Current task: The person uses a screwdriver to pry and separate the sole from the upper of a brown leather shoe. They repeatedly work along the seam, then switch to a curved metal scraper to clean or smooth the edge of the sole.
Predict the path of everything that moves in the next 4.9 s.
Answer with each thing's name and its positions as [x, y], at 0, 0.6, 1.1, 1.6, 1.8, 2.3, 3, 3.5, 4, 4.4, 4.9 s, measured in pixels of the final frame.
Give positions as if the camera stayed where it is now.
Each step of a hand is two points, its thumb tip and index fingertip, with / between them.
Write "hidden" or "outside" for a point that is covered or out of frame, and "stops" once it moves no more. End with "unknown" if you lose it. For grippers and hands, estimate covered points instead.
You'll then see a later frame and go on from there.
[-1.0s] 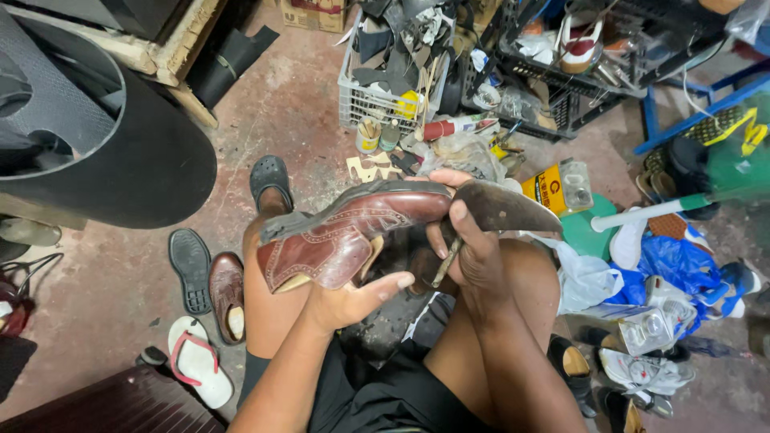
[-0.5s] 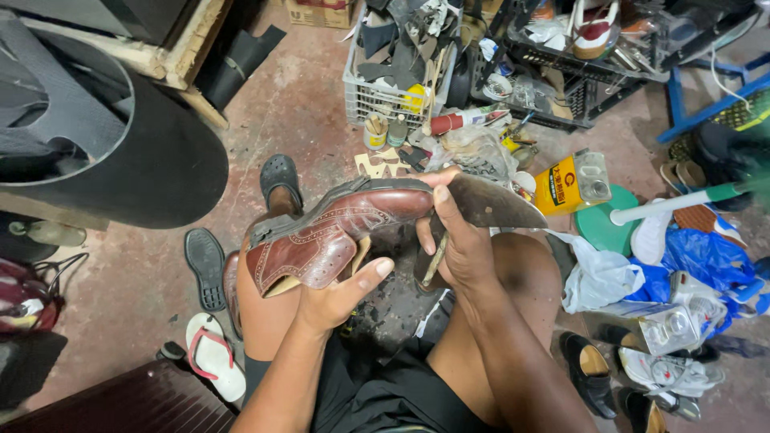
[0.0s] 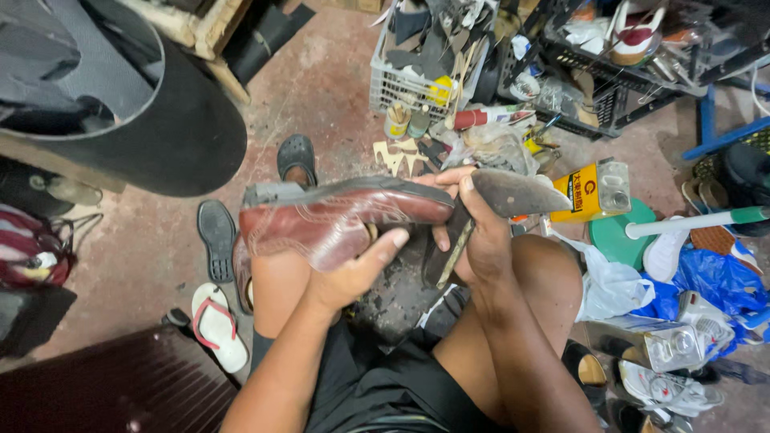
brown leather shoe: [337, 221] [273, 228] [275, 226] [271, 229] [269, 229] [261, 232] [296, 239] [279, 227] [276, 228] [272, 231] [267, 236]
curved metal scraper: [515, 194] [444, 228] [398, 249] [396, 254] [392, 249] [385, 248] [409, 236] [395, 283] [393, 273] [387, 261] [380, 252]
left hand: [400, 238]/[388, 234] [345, 226]/[333, 218] [342, 223]/[324, 221] [344, 231]/[320, 222] [342, 231]/[322, 224] [337, 236]/[320, 229] [355, 267]/[346, 245] [337, 242]/[326, 224] [345, 245]/[329, 227] [347, 247]/[327, 236] [344, 250]/[319, 251]
right hand: [469, 178]/[445, 180] [408, 210]/[397, 209] [394, 239]/[386, 205] [388, 240]/[386, 222] [383, 232]/[385, 226] [373, 238]/[377, 253] [389, 225]/[386, 213] [388, 264]/[383, 231] [386, 257]/[388, 235] [396, 261]/[393, 233] [400, 267]/[389, 231]

